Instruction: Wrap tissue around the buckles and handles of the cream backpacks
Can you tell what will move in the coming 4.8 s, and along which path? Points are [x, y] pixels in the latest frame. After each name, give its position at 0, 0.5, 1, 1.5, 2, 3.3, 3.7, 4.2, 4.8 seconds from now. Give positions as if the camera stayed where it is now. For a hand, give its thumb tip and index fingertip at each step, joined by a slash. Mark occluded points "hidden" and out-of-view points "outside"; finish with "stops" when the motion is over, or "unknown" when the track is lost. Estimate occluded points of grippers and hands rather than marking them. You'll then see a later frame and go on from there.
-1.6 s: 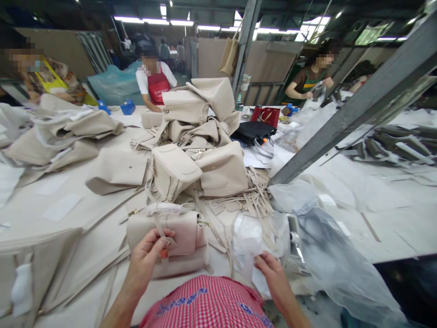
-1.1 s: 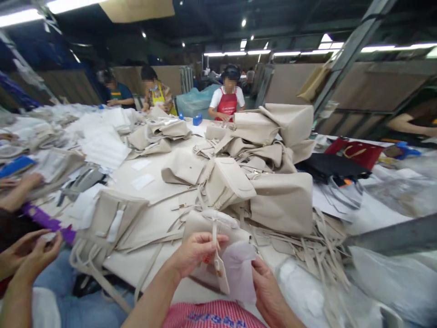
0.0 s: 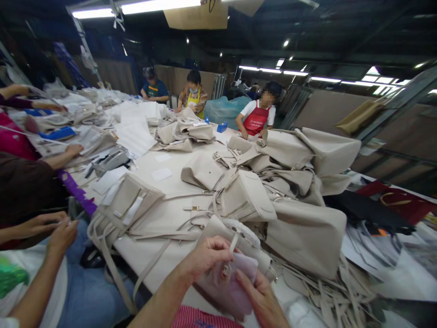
white tissue sheet: [239, 282] [237, 269] [231, 272] [232, 275] [232, 276] [232, 294] [231, 289] [227, 295] [225, 290]
left hand: [237, 257]/[232, 263] [237, 253]/[233, 259] [225, 250]/[221, 253] [232, 262]/[236, 251] [228, 256]/[225, 250] [228, 318]/[225, 277] [226, 307]/[220, 279] [222, 308]/[215, 285] [224, 308]/[226, 293]
right hand: [239, 271]/[231, 259] [234, 263]/[223, 258] [229, 266]/[225, 258] [229, 270]/[227, 257] [231, 269]/[229, 256] [240, 277]/[224, 285] [236, 283]/[228, 276] [227, 268]/[224, 264] [226, 265]/[227, 268]

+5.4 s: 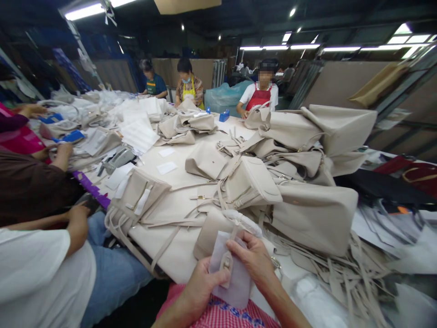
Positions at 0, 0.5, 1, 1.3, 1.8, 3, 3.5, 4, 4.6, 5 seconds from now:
white tissue sheet: [231, 269] [232, 264] [231, 261] [235, 259] [248, 247] [248, 242] [248, 251] [249, 251] [243, 256] [241, 252]
left hand: [232, 274]/[234, 270] [226, 266]/[223, 263] [223, 272]/[222, 257] [233, 245]/[234, 250] [240, 231]/[240, 236] [255, 222]/[251, 222] [254, 231]/[250, 228] [251, 234]/[249, 229] [243, 231]/[236, 233] [234, 231]/[241, 236]
right hand: [226, 241]/[232, 245] [235, 232]/[233, 243] [233, 240]/[228, 229] [237, 239]/[230, 229] [251, 256]/[252, 230] [251, 272]/[242, 264] [255, 230]/[249, 231] [245, 222]/[243, 226] stops

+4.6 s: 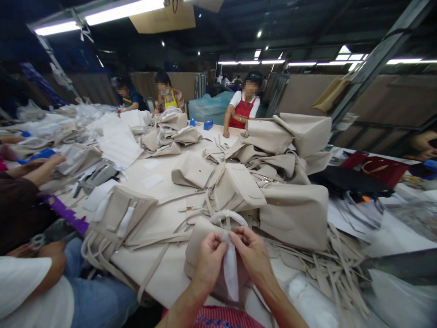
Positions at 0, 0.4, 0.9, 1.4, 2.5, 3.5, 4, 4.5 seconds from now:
cream backpack: [220, 257] [220, 257] [220, 257] [220, 257] [220, 257] [230, 238] [233, 240] [225, 243]
white tissue sheet: [231, 269] [228, 265] [227, 265] [223, 263] [226, 263] [228, 238] [231, 235] [225, 236]
left hand: [229, 242]/[223, 245] [220, 243]/[227, 248] [221, 247]/[233, 241] [225, 240]/[226, 239] [230, 239]/[225, 234] [229, 222]/[230, 222] [231, 219]/[230, 219] [228, 221]/[230, 227]
right hand: [229, 233]/[230, 236] [228, 230]/[231, 235] [227, 229]/[230, 230] [228, 234]/[229, 232] [225, 235]/[222, 230] unknown

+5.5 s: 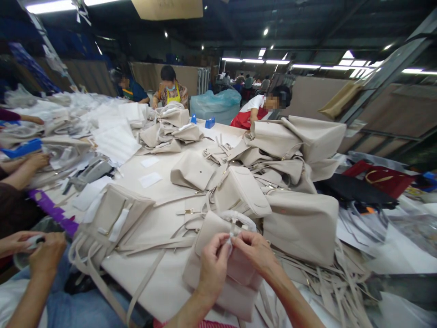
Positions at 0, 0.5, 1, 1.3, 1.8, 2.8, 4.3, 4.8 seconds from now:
cream backpack: [225, 264] [224, 265] [224, 265] [224, 265] [225, 265] [224, 266] [204, 235] [203, 226]
white tissue sheet: [228, 251] [225, 259] [226, 254] [221, 268] [224, 254] [222, 275] [252, 270] hidden
left hand: [230, 243]/[231, 238] [230, 243]/[229, 243] [229, 245]/[228, 242] [228, 245]/[217, 242] [226, 246]/[227, 243] [224, 254]/[223, 261] [182, 292]/[175, 219] [175, 224]/[170, 228]
right hand: [233, 237]/[238, 251] [226, 239]/[230, 250] [228, 237]/[229, 248] [225, 238]/[227, 235] [229, 232]/[229, 235] [236, 244]/[231, 242] unknown

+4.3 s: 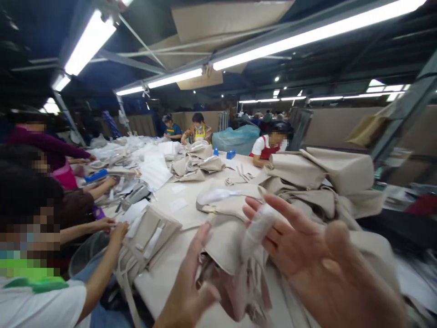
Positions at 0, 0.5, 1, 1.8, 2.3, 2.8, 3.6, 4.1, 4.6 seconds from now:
cream backpack: [229, 251] [227, 250] [165, 190] [171, 197] stops
cream backpack: [266, 218] [266, 218] [266, 218] [266, 213] [261, 197] [269, 275] [268, 280] [266, 278] [272, 261]
left hand: [215, 275]/[206, 228] [206, 232]/[202, 236] [176, 185]/[169, 180] [263, 252]/[256, 228] [242, 200]/[241, 205] [242, 248]/[246, 257] [234, 307]/[244, 286] [233, 293]/[238, 287] [243, 306]/[249, 294]
right hand: [328, 212]/[258, 196] [240, 297]/[215, 258] [308, 302]/[296, 306] unknown

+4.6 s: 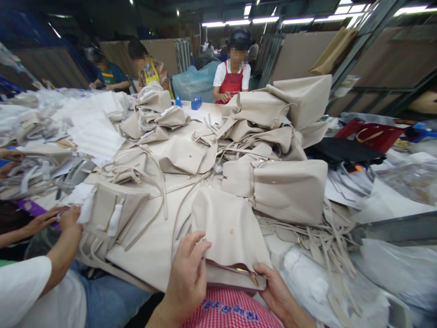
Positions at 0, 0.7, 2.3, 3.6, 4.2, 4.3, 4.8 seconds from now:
cream backpack: [227, 237] [223, 253] [217, 233] [216, 226] [236, 216] [239, 216] [238, 219]
left hand: [206, 263]/[212, 251] [219, 248]/[218, 241] unknown

